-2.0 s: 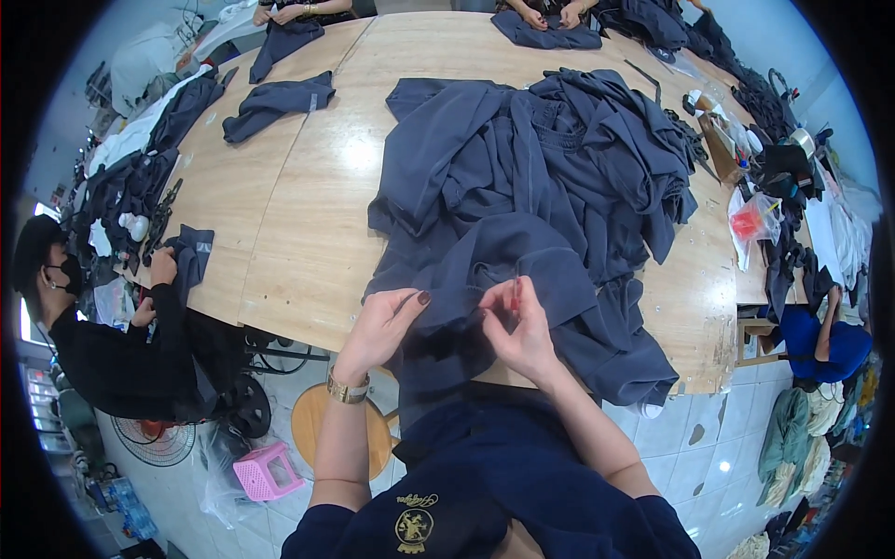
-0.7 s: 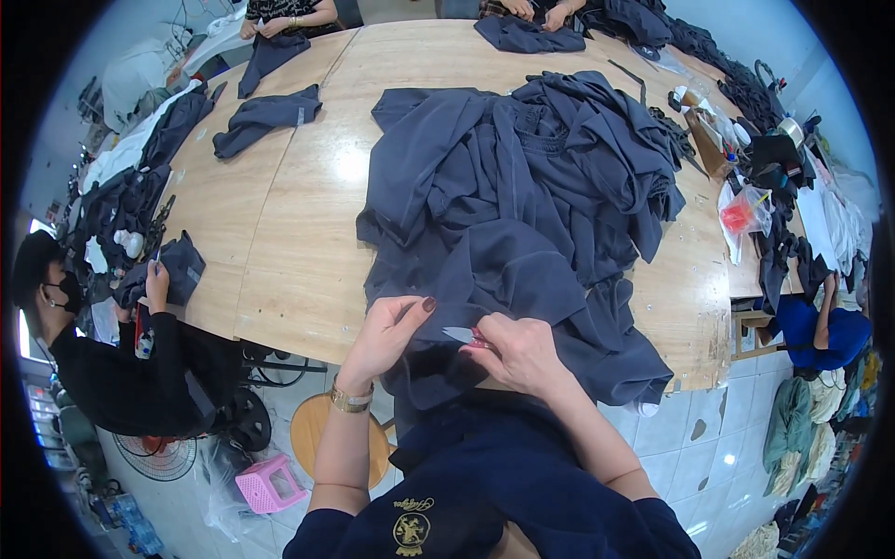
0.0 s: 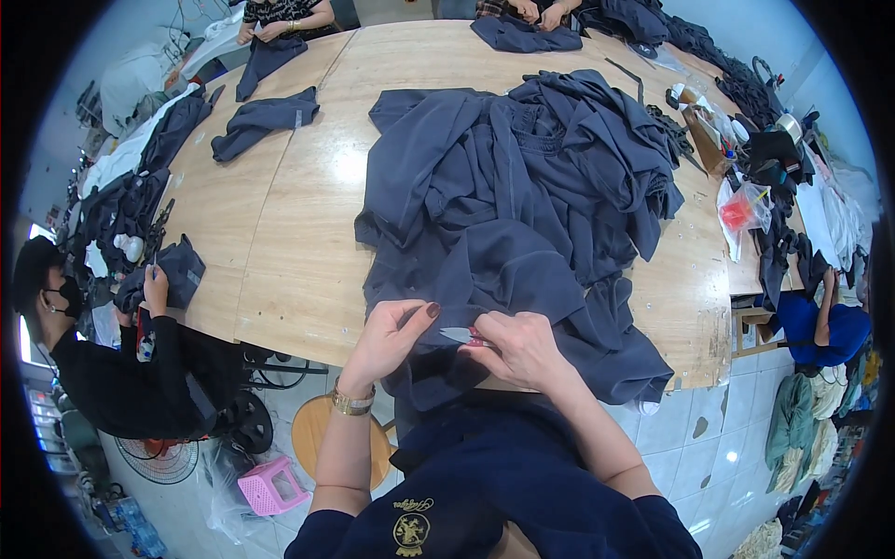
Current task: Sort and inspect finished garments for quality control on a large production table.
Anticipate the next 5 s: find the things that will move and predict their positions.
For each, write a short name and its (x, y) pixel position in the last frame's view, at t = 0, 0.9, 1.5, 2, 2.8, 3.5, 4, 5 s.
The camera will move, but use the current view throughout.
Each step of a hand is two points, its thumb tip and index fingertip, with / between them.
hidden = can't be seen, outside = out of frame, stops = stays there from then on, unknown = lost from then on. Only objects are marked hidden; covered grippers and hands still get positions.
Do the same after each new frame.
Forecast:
red-handled thread snips: (468, 337) (486, 295) (477, 304) (491, 292) (507, 297) (479, 307) (476, 315) (480, 317)
left hand: (434, 308)/(426, 329) (419, 294)/(428, 316) (443, 321)/(445, 304) (448, 326)/(448, 309) (448, 338)/(435, 293) (447, 337)/(438, 291) (442, 327)/(441, 319) (400, 302)/(407, 307)
right hand: (465, 351)/(490, 339) (471, 308)/(472, 292) (462, 317)/(466, 317) (465, 318)/(467, 316) (500, 296)/(494, 310) (451, 308)/(451, 309) (454, 312)/(454, 316) (474, 327)/(491, 327)

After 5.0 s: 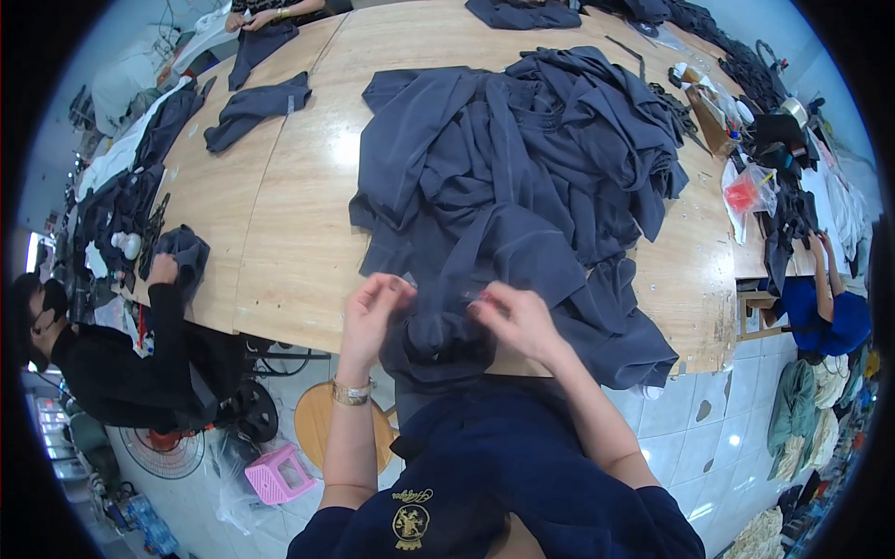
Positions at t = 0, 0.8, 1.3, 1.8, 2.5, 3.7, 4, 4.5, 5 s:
red-handled thread snips: (480, 299) (565, 264) (587, 255) (560, 296) (515, 313) (533, 302) (567, 285) (584, 264) (555, 260)
dark gray elastic-waist shorts: (468, 291) (457, 280) (473, 274) (480, 267) (485, 263) (487, 262) (493, 266) (499, 274) (505, 282)
left hand: (398, 286)/(405, 290) (361, 316)/(382, 301) (359, 292)/(383, 279) (463, 315)/(490, 326) (457, 285)/(472, 274) (468, 300)/(498, 289) (493, 305)/(489, 270) (500, 305)/(498, 283) (511, 304)/(512, 267)
right hand: (474, 310)/(492, 310) (544, 288)/(557, 279) (571, 277)/(573, 264) (524, 303)/(548, 296) (498, 325)/(528, 324) (499, 312)/(530, 295) (533, 287)/(552, 281) (544, 286)/(567, 278) (534, 280)/(536, 274)

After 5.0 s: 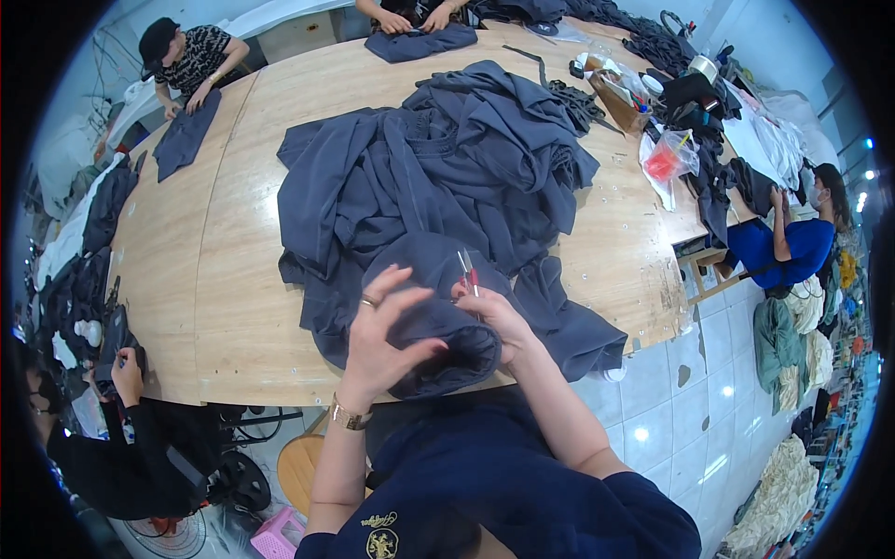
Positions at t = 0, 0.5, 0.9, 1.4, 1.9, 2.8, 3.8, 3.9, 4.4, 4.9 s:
red-handled thread snips: (470, 275) (468, 293) (479, 283) (467, 297) (449, 331) (462, 299) (479, 299) (506, 276) (482, 288) (465, 296)
dark gray elastic-waist shorts: (427, 307) (429, 300) (428, 298) (428, 301) (431, 300) (418, 311) (408, 318) (397, 316) (388, 330) (377, 328)
left hand: (432, 328)/(423, 293) (408, 303)/(406, 307) (421, 323)/(423, 309) (423, 335)/(406, 335) (423, 339)/(403, 337) (387, 295)/(374, 276) (329, 329)/(352, 321) (316, 325)/(347, 314) (301, 319)/(333, 298) (280, 341)/(284, 317)
right hand: (453, 300)/(455, 293) (442, 328)/(460, 303) (447, 327)/(466, 304) (459, 309)/(472, 310) (445, 342)/(471, 335) (440, 320)/(460, 310) (457, 318)/(470, 299) (475, 294)/(490, 283) (484, 288)/(467, 297) (463, 341)/(459, 319)

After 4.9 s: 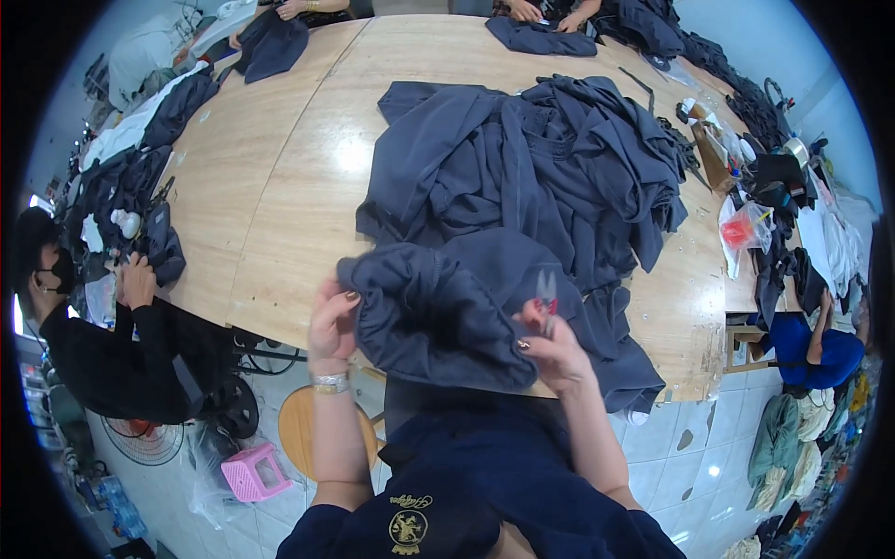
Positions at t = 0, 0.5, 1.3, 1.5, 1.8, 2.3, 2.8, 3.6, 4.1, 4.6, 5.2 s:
red-handled thread snips: (547, 302) (827, 208) (568, 344) (499, 377) (636, 336) (619, 332) (551, 382) (601, 335) (542, 312) (536, 348) (571, 282)
dark gray elastic-waist shorts: (454, 307) (503, 152) (481, 272) (474, 275) (352, 241) (287, 147) (289, 174) stops
dark gray elastic-waist shorts: (617, 356) (617, 356) (617, 356) (617, 356) (617, 356) (584, 343) (586, 353) (496, 301) (490, 322) (478, 336) (460, 322)
left hand: (343, 289)/(356, 267) (243, 154)/(241, 104) (507, 391)/(492, 327) (471, 374)/(468, 336) (243, 180)/(243, 151) (376, 155)/(370, 116) (543, 278)/(533, 269) (371, 269)/(366, 272) (463, 265)/(452, 264) (481, 307)/(463, 312) (455, 273)/(476, 288)
right hand: (531, 345)/(534, 322) (754, 143)/(784, 170) (552, 349)/(559, 340) (487, 387)/(501, 372) (592, 335)/(610, 332) (597, 340)/(618, 329) (524, 402)/(542, 381) (579, 343)/(592, 340) (526, 332)/(545, 317) (513, 364)/(532, 348) (526, 302)/(543, 279)

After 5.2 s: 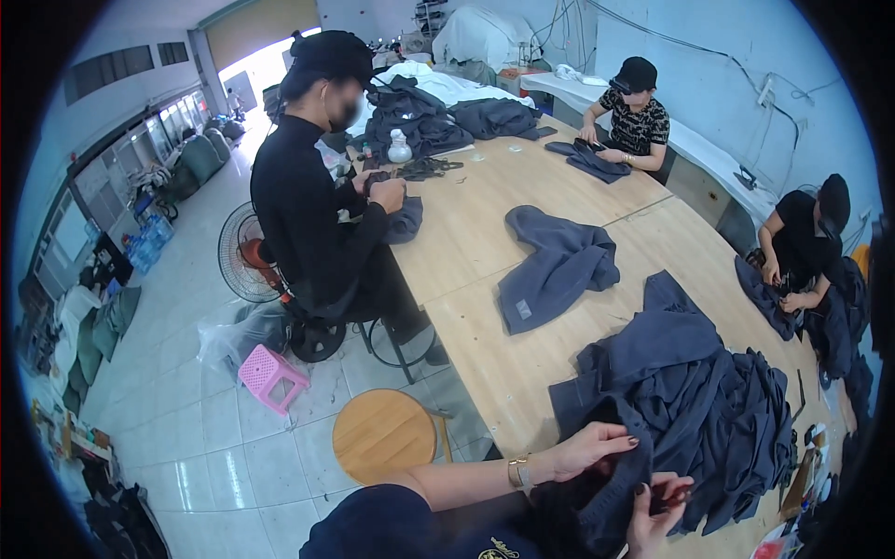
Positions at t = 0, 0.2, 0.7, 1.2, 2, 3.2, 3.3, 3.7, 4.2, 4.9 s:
red-handled thread snips: (677, 498) (672, 500) (661, 505) (673, 511) (667, 511) (658, 500) (655, 504) (624, 486) stops
dark gray elastic-waist shorts: (601, 468) (614, 457) (649, 452) (652, 461) (665, 462) (645, 463) stops
left hand: (633, 439)/(632, 457) (647, 451)/(648, 461) (615, 450)/(630, 463) (614, 459)/(621, 466) (619, 453)/(626, 456) (613, 458)/(619, 450) (614, 446)/(621, 441) (615, 443)/(624, 440) (614, 446)/(621, 444) (612, 451)/(620, 440)
right hand: (641, 490)/(666, 483) (668, 484)/(686, 482) (639, 493)/(653, 503) (637, 497)/(655, 506) (628, 515)/(645, 520) (625, 491)/(636, 502) (625, 495)/(637, 502) (611, 488)/(624, 495) stops

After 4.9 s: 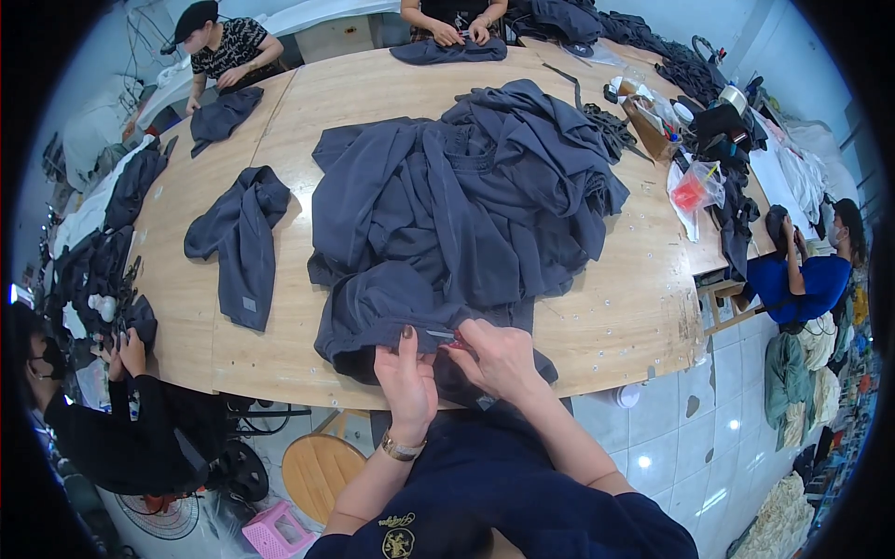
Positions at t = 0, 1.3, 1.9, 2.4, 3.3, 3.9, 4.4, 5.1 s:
red-handled thread snips: (450, 338) (498, 325) (458, 332) (452, 339) (446, 361) (444, 365) (458, 371) (466, 370)
left hand: (402, 331)/(400, 312) (395, 325)/(406, 310) (395, 330)/(404, 311) (397, 331)/(407, 316) (422, 337)/(427, 329) (424, 336)/(429, 327) (425, 335)/(432, 326) (403, 324)/(416, 316)
right hand: (451, 350)/(469, 341) (469, 325)/(474, 318) (454, 340)/(470, 334) (448, 352)/(466, 340) (456, 349)/(450, 328) (457, 351)/(452, 328) (454, 360)/(459, 328) (451, 349)/(452, 339)

